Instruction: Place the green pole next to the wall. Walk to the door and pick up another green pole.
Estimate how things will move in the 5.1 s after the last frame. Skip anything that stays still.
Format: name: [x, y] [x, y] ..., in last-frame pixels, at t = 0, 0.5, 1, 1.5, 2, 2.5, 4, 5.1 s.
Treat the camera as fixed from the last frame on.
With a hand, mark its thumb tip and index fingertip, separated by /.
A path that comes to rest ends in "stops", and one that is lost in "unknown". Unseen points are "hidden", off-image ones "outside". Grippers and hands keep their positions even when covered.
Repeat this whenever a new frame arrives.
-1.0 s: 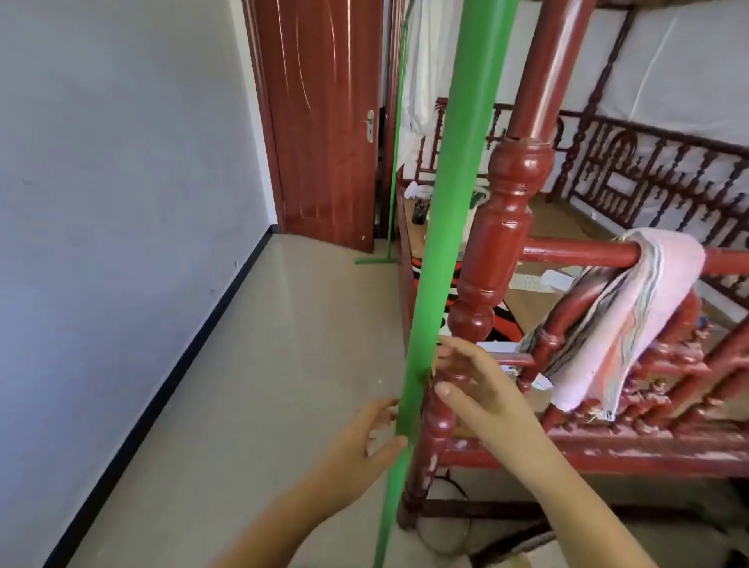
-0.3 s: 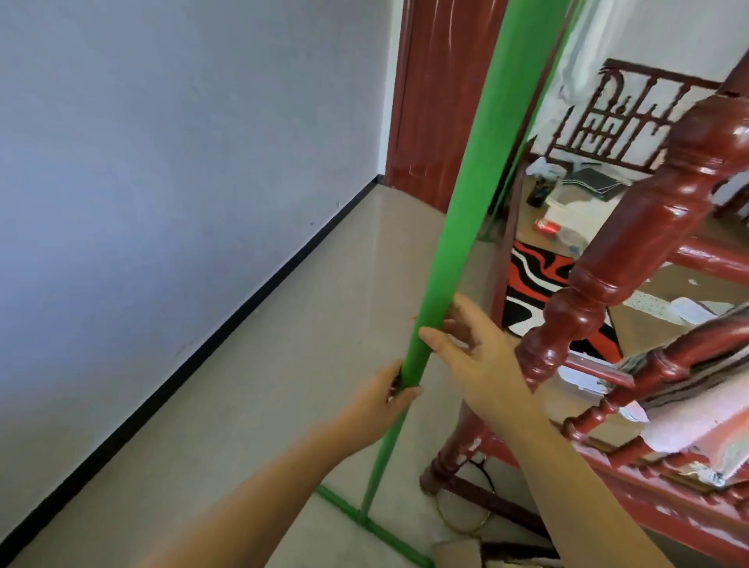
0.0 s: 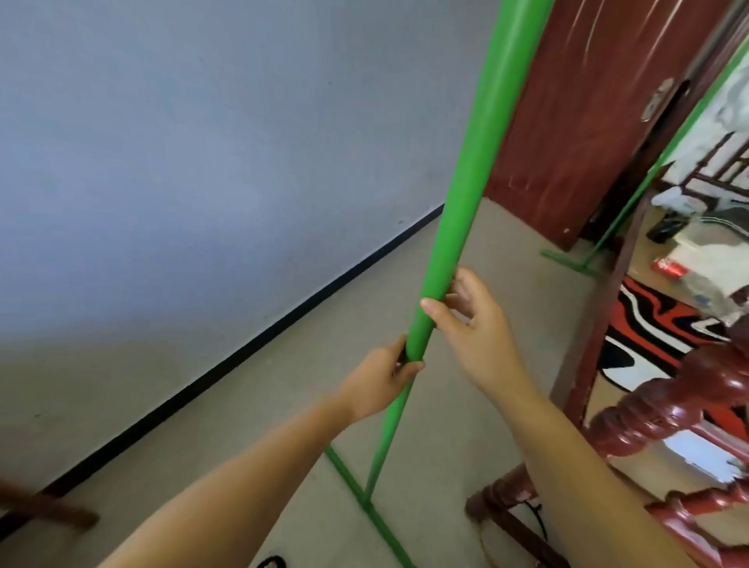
green pole with T-shaped base: [438, 281] [196, 221] [34, 180] outside outside outside hidden hidden
left hand: [421, 361]/[414, 357] [238, 306]/[237, 304] [115, 267]/[118, 266] [18, 268]/[23, 266] outside outside [426, 227]/[433, 212] [593, 146]/[594, 142]
right hand: [420, 302]/[425, 286] [189, 238]/[190, 224] [36, 194]/[38, 179] outside outside outside [539, 254]/[551, 269] unknown

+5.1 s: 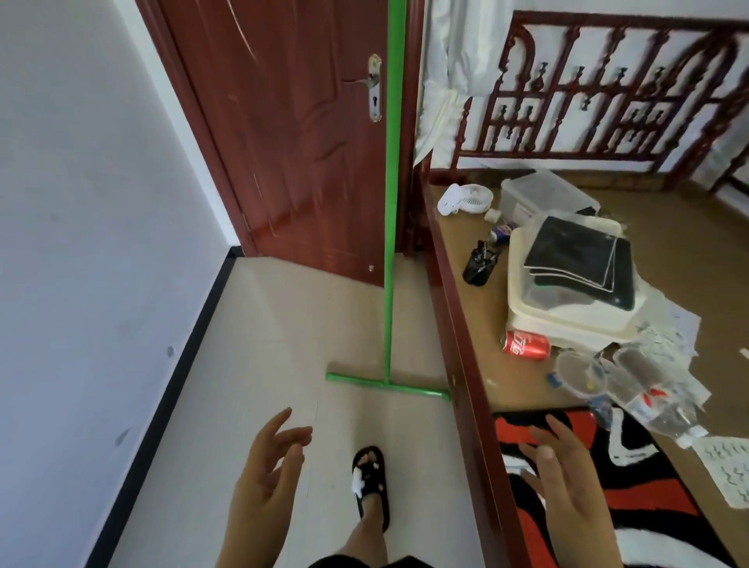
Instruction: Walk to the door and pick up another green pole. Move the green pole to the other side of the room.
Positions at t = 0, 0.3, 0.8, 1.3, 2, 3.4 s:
green pole with T-shaped base: [392, 164] [392, 164] [392, 164] [333, 85] [178, 103] [46, 107]
left hand: [297, 448]/[296, 408] [329, 260]/[330, 240] [394, 170]/[393, 153] [356, 154]/[357, 149] [213, 147]/[210, 154] [94, 141]/[87, 145]

